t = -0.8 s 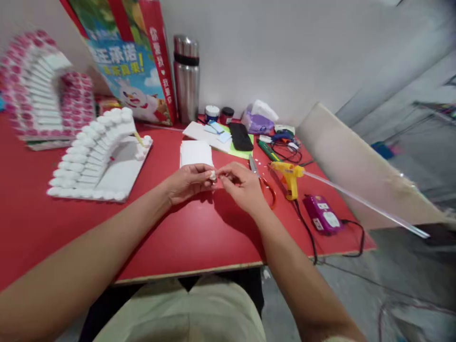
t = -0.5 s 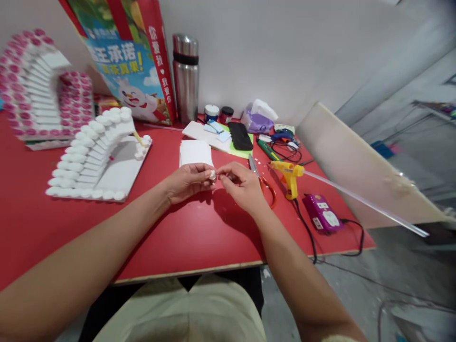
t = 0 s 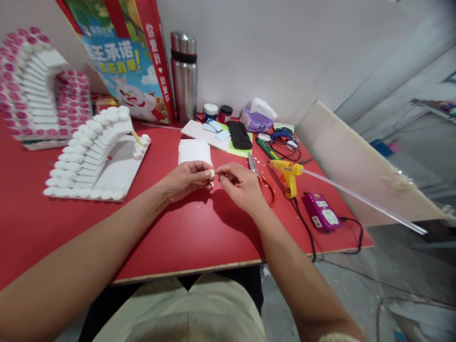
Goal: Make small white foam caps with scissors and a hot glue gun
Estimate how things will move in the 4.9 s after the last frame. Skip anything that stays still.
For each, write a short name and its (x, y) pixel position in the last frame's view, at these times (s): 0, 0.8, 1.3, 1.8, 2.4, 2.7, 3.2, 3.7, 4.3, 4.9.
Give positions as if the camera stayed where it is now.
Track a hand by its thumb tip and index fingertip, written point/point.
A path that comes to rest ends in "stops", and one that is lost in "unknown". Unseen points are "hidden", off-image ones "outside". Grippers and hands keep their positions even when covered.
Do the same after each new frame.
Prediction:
small white round cap: (212, 174) (213, 171) (212, 172) (213, 170) (217, 171) (217, 173) (216, 174) (208, 165) (213, 168) (214, 168)
scissors with yellow and red handles: (257, 176) (257, 176) (257, 176) (257, 176) (257, 176) (257, 176) (257, 176) (255, 176) (253, 179) (252, 185)
left hand: (216, 173)/(212, 175) (216, 173)/(212, 170) (219, 175)/(212, 172) (218, 174)/(214, 168) (219, 177)/(217, 168) (217, 170)/(217, 169) (218, 172)/(217, 169) (212, 161)/(209, 166) (213, 171)/(212, 163) (212, 169)/(211, 163)
right hand: (222, 177)/(215, 176) (223, 173)/(219, 172) (221, 179)/(213, 176) (218, 166)/(218, 170) (214, 173)/(218, 174) (214, 176)/(218, 177) (214, 179)/(216, 179) (250, 184)/(258, 183) (255, 191)/(260, 183) (238, 202)/(251, 183)

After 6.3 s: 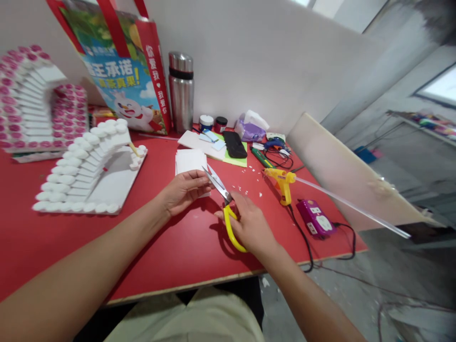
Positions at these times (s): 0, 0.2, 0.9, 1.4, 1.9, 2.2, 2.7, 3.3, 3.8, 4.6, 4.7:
scissors with yellow and red handles: (228, 198) (228, 198) (228, 196) (227, 196) (230, 198) (245, 189) (247, 189) (252, 185) (249, 184) (238, 193) (235, 195)
right hand: (220, 211)/(227, 195) (219, 211)/(226, 195) (209, 215)/(227, 197) (211, 210)/(226, 198) (216, 207)/(228, 199) (233, 196)/(243, 191) (238, 197)/(249, 187) (243, 193)/(251, 184) (246, 193)/(249, 179) (227, 211)/(237, 189) (226, 212)/(234, 190)

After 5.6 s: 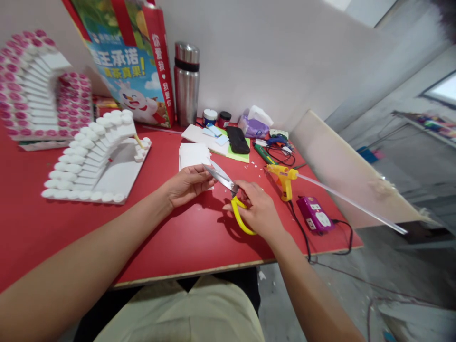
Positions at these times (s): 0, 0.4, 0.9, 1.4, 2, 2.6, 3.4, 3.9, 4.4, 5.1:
small white round cap: (214, 172) (214, 172) (215, 170) (210, 172) (210, 169) (210, 172) (176, 159) hidden hidden hidden
scissors with yellow and red handles: (235, 190) (244, 180) (243, 174) (250, 179) stops
single white tissue sheet: hidden hidden hidden hidden hidden hidden hidden hidden (217, 160) (220, 171)
left hand: (215, 175)/(214, 170) (214, 173)/(214, 168) (217, 174)/(215, 163) (216, 175)/(215, 168) (210, 170)/(209, 156) (215, 175)/(216, 168) (177, 158)/(178, 157) (178, 157)/(179, 152) (188, 148)/(190, 142) (207, 169)/(207, 157)
right hand: (225, 205)/(233, 184) (242, 192)/(246, 178) (240, 171)/(237, 177) (211, 170)/(212, 176) (218, 160)/(210, 170) (214, 166)/(212, 176) (209, 182)/(210, 181) (199, 192)/(203, 181) (225, 165)/(226, 159) (236, 155)/(228, 158)

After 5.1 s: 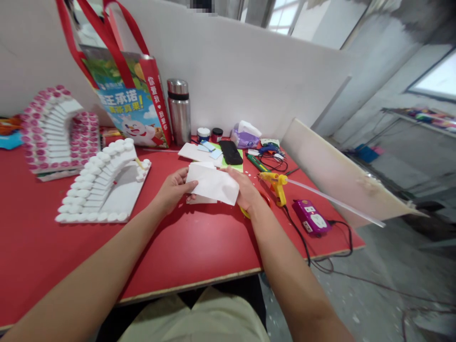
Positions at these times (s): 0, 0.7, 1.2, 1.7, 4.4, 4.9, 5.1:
stack of white tissues: (201, 199) (201, 199) (202, 180) (204, 166) (202, 175) stops
single white tissue sheet: (213, 183) (204, 179) hidden hidden (208, 179) (206, 182) (207, 185)
left hand: (201, 182)/(201, 171) (184, 177)/(183, 164) (181, 176)/(181, 163) (182, 161)/(196, 164) unknown
right hand: (225, 168)/(220, 171) (205, 188)/(209, 181) (207, 192)/(202, 189) (220, 174)/(220, 169) (214, 174)/(213, 179) (222, 165)/(221, 167) (225, 165)/(225, 165)

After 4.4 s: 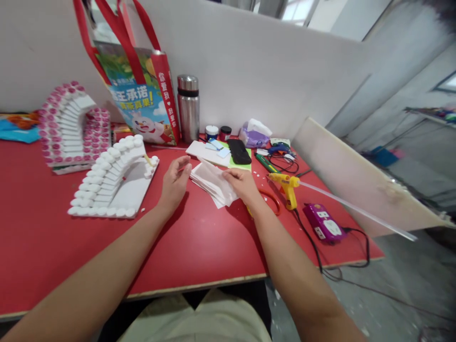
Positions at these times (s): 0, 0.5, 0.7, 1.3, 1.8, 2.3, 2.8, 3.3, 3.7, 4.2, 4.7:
single white tissue sheet: (216, 179) (214, 181) (214, 184) (215, 187) (216, 188) (215, 187) (216, 186) (217, 192) stops
right hand: (221, 174)/(220, 179) (231, 165)/(230, 166) (234, 164)/(234, 164) (233, 166)/(234, 168) (236, 166)/(241, 173) (223, 172)/(222, 163) (221, 178)/(216, 169) (226, 179)/(219, 180) (225, 176)/(221, 173) (223, 182)/(219, 176) (233, 164)/(219, 175)

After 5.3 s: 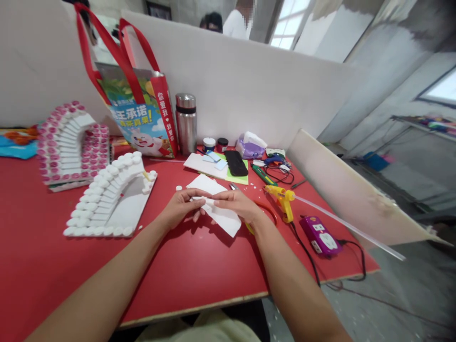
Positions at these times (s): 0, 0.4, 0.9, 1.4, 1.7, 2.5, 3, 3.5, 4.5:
single white tissue sheet: (222, 215) (219, 209) (218, 206) (214, 199) (215, 202) (214, 199) (199, 195) (215, 205) (208, 196)
left hand: (207, 200)/(210, 196) (207, 196)/(208, 197) (203, 191)/(207, 193) (196, 184)/(198, 187) (197, 185)/(198, 187) (193, 183)/(193, 183) (199, 190)/(200, 190) (202, 194)/(205, 194) (202, 195)/(198, 206)
right hand: (213, 204)/(206, 201) (213, 202)/(211, 199) (218, 199)/(212, 196) (224, 192)/(219, 192) (223, 177)/(217, 177) (231, 187)/(219, 182) (200, 193)/(196, 196) (205, 193)/(209, 198) (205, 198)/(208, 202)

